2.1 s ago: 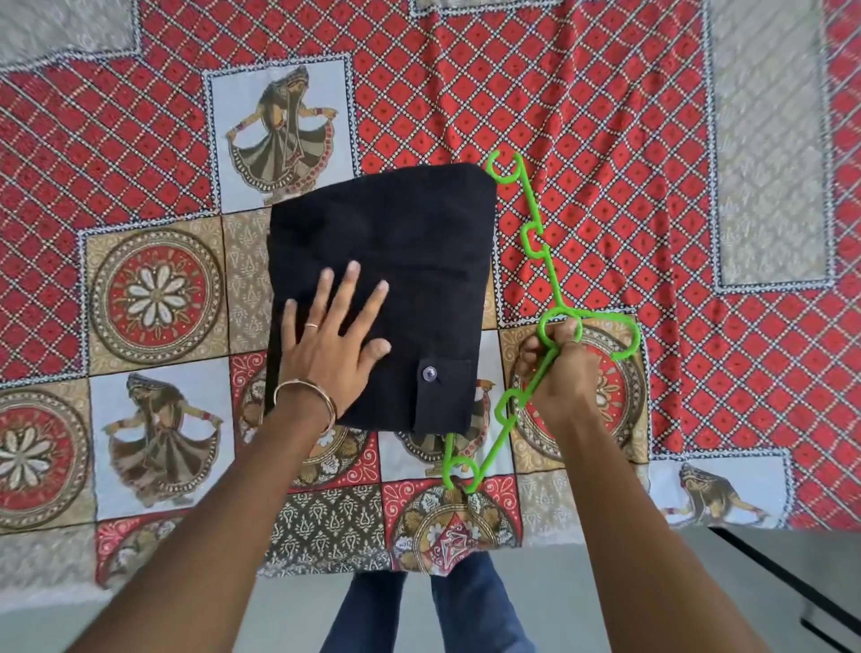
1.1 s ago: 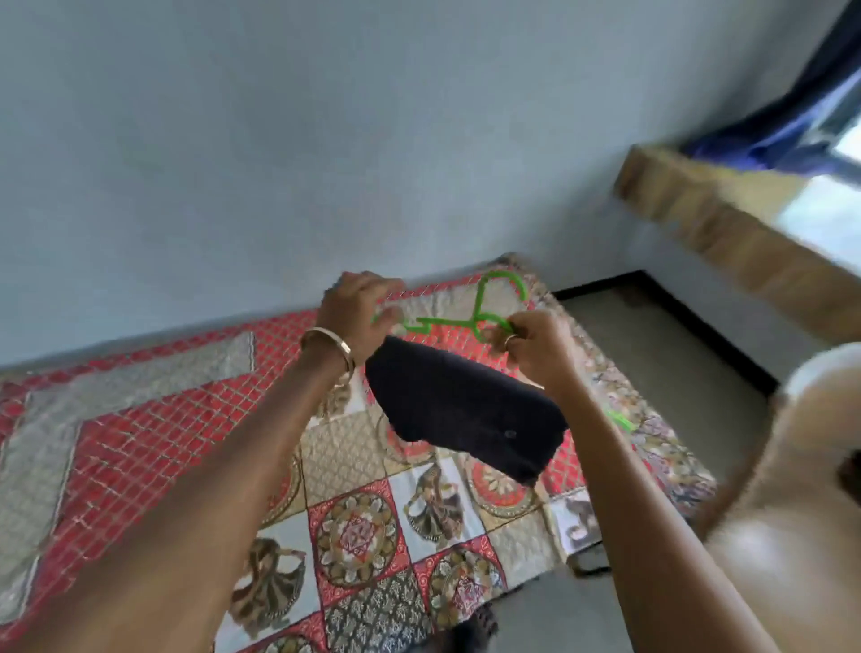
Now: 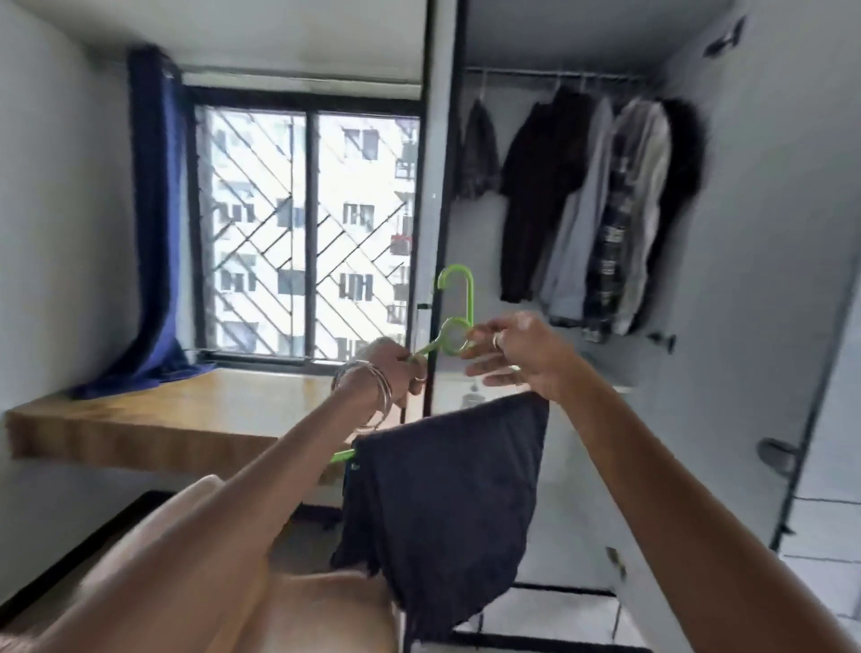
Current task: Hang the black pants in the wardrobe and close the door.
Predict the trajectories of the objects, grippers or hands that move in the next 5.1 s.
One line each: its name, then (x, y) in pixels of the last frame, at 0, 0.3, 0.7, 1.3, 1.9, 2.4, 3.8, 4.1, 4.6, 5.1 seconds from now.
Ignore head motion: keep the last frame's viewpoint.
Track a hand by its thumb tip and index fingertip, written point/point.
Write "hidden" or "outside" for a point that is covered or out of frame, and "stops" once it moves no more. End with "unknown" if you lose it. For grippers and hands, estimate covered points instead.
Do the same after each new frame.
black pants: (451, 505) (581, 427) (619, 313) (594, 223) (572, 167) (547, 157) (565, 169) stops
green plastic hanger: (453, 337) (589, 282) (626, 221) (610, 144) (571, 99) (549, 89) (579, 122) (579, 122) hidden hidden
wardrobe door with paper notice: (436, 269) (436, 269) (436, 269) (436, 269) (436, 269) (436, 269) (436, 269) (436, 269) (436, 269) (460, 312)
left hand: (418, 365)/(423, 379) (524, 305)/(530, 320) (579, 232)/(585, 248) (544, 169)/(541, 162) (536, 113)/(532, 94) (520, 104)/(519, 86) (530, 194)/(530, 173) (526, 247)/(526, 233) (524, 269)/(535, 261) (467, 271)/(459, 267)
right hand: (489, 345)/(468, 345) (646, 327)/(657, 318) (703, 260)/(712, 278) (646, 138)/(657, 145) (596, 86)/(598, 78) (568, 79)/(569, 70) (573, 191)/(575, 185) (567, 240)/(568, 235) (520, 336)/(516, 315) (452, 346)/(463, 322)

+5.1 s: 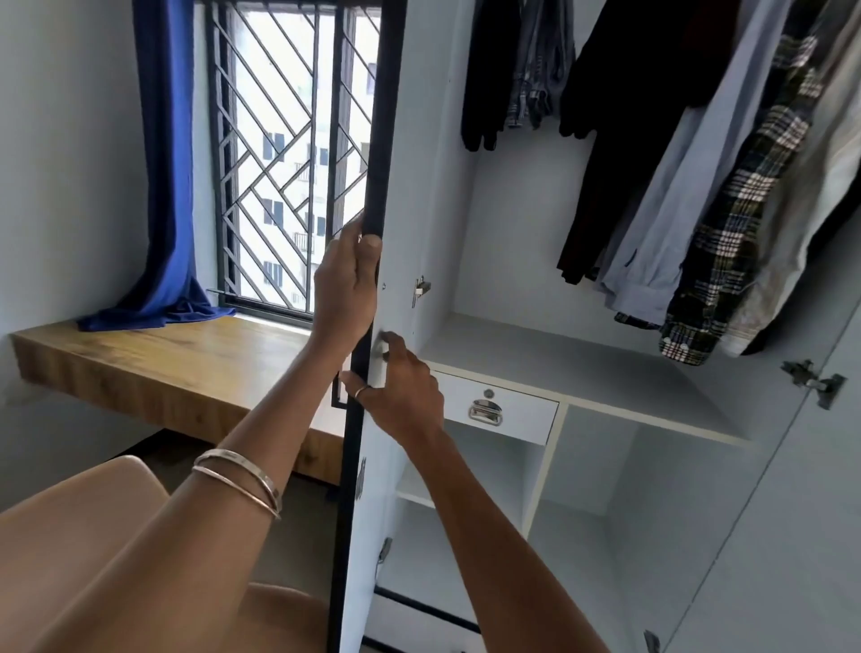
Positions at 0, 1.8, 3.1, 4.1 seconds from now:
wardrobe door with paper notice: (379, 310) (548, 295) (825, 380) (825, 380)
plain wardrobe door with lock: (794, 552) (794, 552) (794, 552) outside
left hand: (373, 236)/(377, 229) (613, 287)/(601, 274) outside outside
right hand: (346, 371)/(385, 328) (593, 357)/(591, 352) outside outside

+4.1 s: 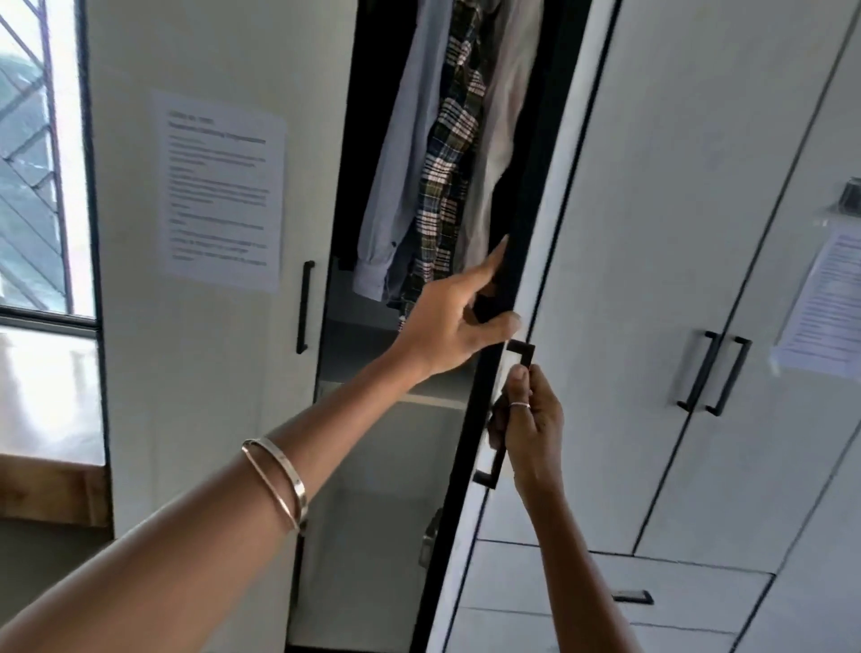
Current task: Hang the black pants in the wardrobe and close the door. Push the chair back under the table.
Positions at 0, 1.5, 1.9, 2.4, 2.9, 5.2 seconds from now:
wardrobe door with paper notice: (209, 316) (177, 289) (184, 303) (190, 308) (87, 445) (87, 445)
plain wardrobe door with lock: (511, 343) (418, 292) (411, 295) (405, 292) (412, 291) hidden
left hand: (519, 313)/(503, 244) (265, 290)/(272, 299) (271, 283)/(279, 290) (278, 286)/(287, 293) (288, 320)/(288, 307) outside
right hand: (516, 366)/(507, 400) (310, 301)/(314, 311) (306, 290)/(314, 299) (308, 296)/(312, 303) (312, 323)/(326, 311) outside

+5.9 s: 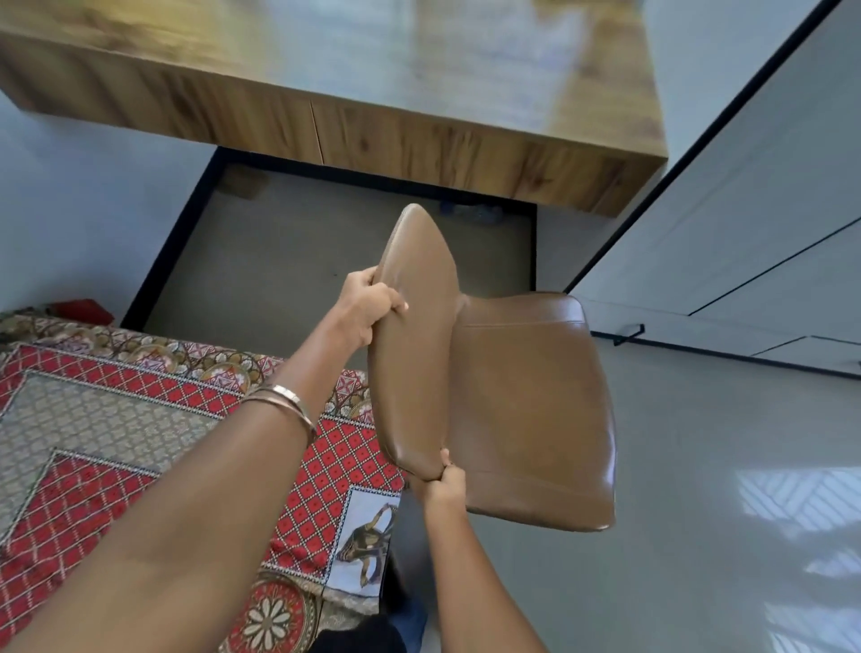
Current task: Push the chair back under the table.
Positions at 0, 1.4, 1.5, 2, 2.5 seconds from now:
brown chair: (478, 390) (530, 220) (538, 212) (539, 191) (533, 164)
left hand: (406, 313)/(407, 282) (499, 216)/(485, 227) (497, 201)/(481, 223) (501, 177)/(487, 184) (508, 136)/(489, 149)
right hand: (430, 452)/(424, 451) (608, 208)/(588, 227) (612, 210)/(595, 223) (613, 189)/(608, 193) (603, 163)/(611, 160)

